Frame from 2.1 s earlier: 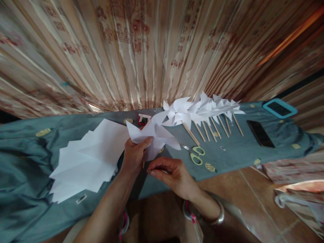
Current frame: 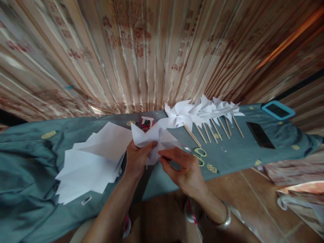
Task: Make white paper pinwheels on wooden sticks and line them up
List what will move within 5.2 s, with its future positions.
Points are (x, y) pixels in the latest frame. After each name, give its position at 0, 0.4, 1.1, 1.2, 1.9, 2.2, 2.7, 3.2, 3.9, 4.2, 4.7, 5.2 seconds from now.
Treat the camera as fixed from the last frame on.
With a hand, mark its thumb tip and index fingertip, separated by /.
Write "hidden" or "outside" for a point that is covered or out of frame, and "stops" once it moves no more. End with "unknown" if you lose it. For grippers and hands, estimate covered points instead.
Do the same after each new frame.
white paper pinwheel: (157, 141) (157, 141) (159, 141) (159, 141) (160, 143) (160, 144) stops
left hand: (158, 141)/(150, 132) (158, 141)/(148, 131) (159, 144)/(150, 130) (159, 143)/(150, 130) (161, 145)/(152, 130) (163, 146)/(153, 132) (164, 148)/(156, 135) (165, 148)/(156, 134) (165, 149)/(158, 137) (165, 149)/(157, 135) stops
right hand: (162, 159)/(154, 156) (162, 157)/(158, 157) (163, 153)/(160, 153) (162, 154)/(159, 156) (163, 152)/(163, 157) (165, 150)/(166, 156) (164, 149)/(167, 154) (165, 149)/(168, 154) (167, 151)/(168, 157) stops

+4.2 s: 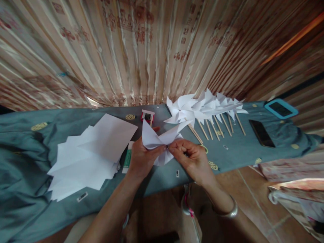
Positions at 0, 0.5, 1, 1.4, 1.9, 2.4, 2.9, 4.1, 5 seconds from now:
right hand: (170, 148)/(172, 155) (170, 147)/(172, 155) (171, 146)/(172, 153) (172, 145)/(174, 153) (169, 145)/(174, 153) (168, 144)/(173, 152) (167, 144)/(173, 153) (169, 143)/(171, 149) (181, 141)/(181, 129)

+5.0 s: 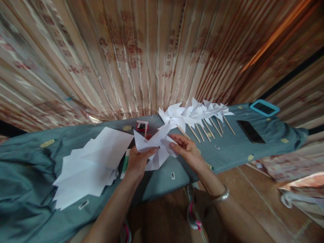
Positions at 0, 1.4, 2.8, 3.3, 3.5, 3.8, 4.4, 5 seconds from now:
white paper pinwheel: (158, 146) (183, 153) (171, 197) (167, 206) (166, 208) (164, 203) (164, 199) (166, 198)
wooden stick: (145, 137) (145, 137) (152, 163) (157, 168) (157, 167) (160, 165) stops
small metal thumbtack: (159, 146) (184, 153) hidden hidden hidden hidden hidden hidden
left hand: (160, 147)/(151, 137) (145, 141)/(145, 137) (161, 143)/(162, 150) (169, 153)/(168, 156) (169, 150)/(169, 152) (172, 151)/(170, 149) (172, 146)/(171, 146) (171, 145)/(173, 153)
right hand: (170, 143)/(171, 134) (185, 153)/(184, 151) (175, 197)/(175, 194) (173, 206)/(172, 201) (173, 207)/(170, 202) (170, 203)/(168, 198) (172, 196)/(169, 193) (177, 193)/(171, 192)

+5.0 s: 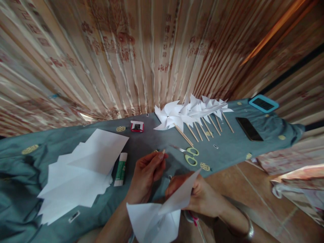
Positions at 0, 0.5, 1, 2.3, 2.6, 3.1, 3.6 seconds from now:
white paper pinwheel: (161, 215) (172, 191) (178, 193) (173, 192) (173, 192) (173, 192) (172, 188)
wooden stick: (156, 175) (163, 174) (169, 182) (168, 183) (168, 183) (168, 182) hidden
left hand: (166, 152)/(169, 159) (175, 168)/(175, 169) (177, 178)/(180, 177) (176, 178)/(177, 178) (175, 179)/(177, 179) stops
right hand: (174, 210)/(167, 204) (186, 185)/(179, 187) (194, 190)/(181, 180) (186, 187)/(177, 180) (185, 188)/(177, 180) (184, 186)/(177, 180) (182, 181)/(178, 179)

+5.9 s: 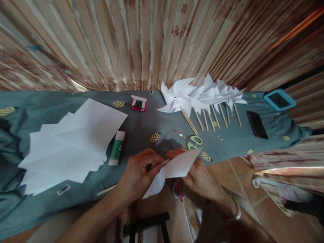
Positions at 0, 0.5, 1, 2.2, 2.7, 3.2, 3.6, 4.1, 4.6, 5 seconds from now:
white paper pinwheel: (166, 171) (164, 163) (161, 160) (163, 158) (163, 157) (163, 154) (160, 154) (160, 149) (159, 138) (160, 132)
wooden stick: (134, 178) (132, 173) hidden hidden hidden hidden (132, 171) (136, 172) (140, 172) (147, 163)
left hand: (163, 163)/(165, 166) (159, 163)/(163, 166) (153, 163)/(157, 168) unknown
right hand: (176, 166)/(166, 161) (170, 159)/(167, 162) (163, 156)/(161, 155) (163, 157)/(167, 159) (161, 157)/(171, 158) (162, 155)/(170, 157) (160, 155)/(168, 157) (161, 150)/(159, 145) (159, 140)/(158, 120) (164, 127)/(166, 104)

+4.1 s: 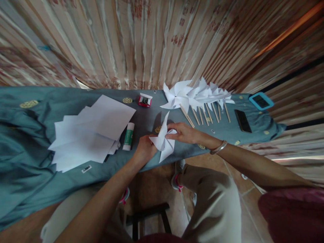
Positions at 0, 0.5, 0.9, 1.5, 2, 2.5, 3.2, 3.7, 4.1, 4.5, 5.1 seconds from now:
white paper pinwheel: (164, 138) (164, 127) (165, 122) (159, 110) (159, 106) (171, 99) (173, 100) (171, 99) (172, 100) (176, 105) (174, 100)
wooden stick: (144, 156) (149, 155) (154, 148) (157, 139) (159, 136) (168, 127) (169, 129) (168, 128) (168, 128) (170, 131) (170, 129)
small metal thumbtack: hidden (164, 127) (165, 122) (159, 110) (159, 106) (171, 99) (173, 100) (171, 99) (172, 100) (176, 105) (174, 100)
left hand: (156, 144)/(159, 149) (158, 138)/(161, 141) (162, 131)/(163, 133) (161, 119)/(157, 120) (164, 121)/(159, 120) (174, 129)/(170, 126) (174, 130)/(169, 126) (172, 130)/(168, 125) (172, 130)/(169, 126) (174, 134)/(170, 129) (176, 132)/(171, 127)
right hand: (165, 138)/(163, 135) (165, 128)/(163, 113) (170, 116)/(170, 99) (173, 136)/(170, 140) (155, 146)/(155, 152) (165, 137)/(164, 144) (190, 124)/(194, 110) (189, 124)/(184, 117) (184, 129)/(177, 122) (196, 123)/(187, 124) (165, 149)/(167, 155)

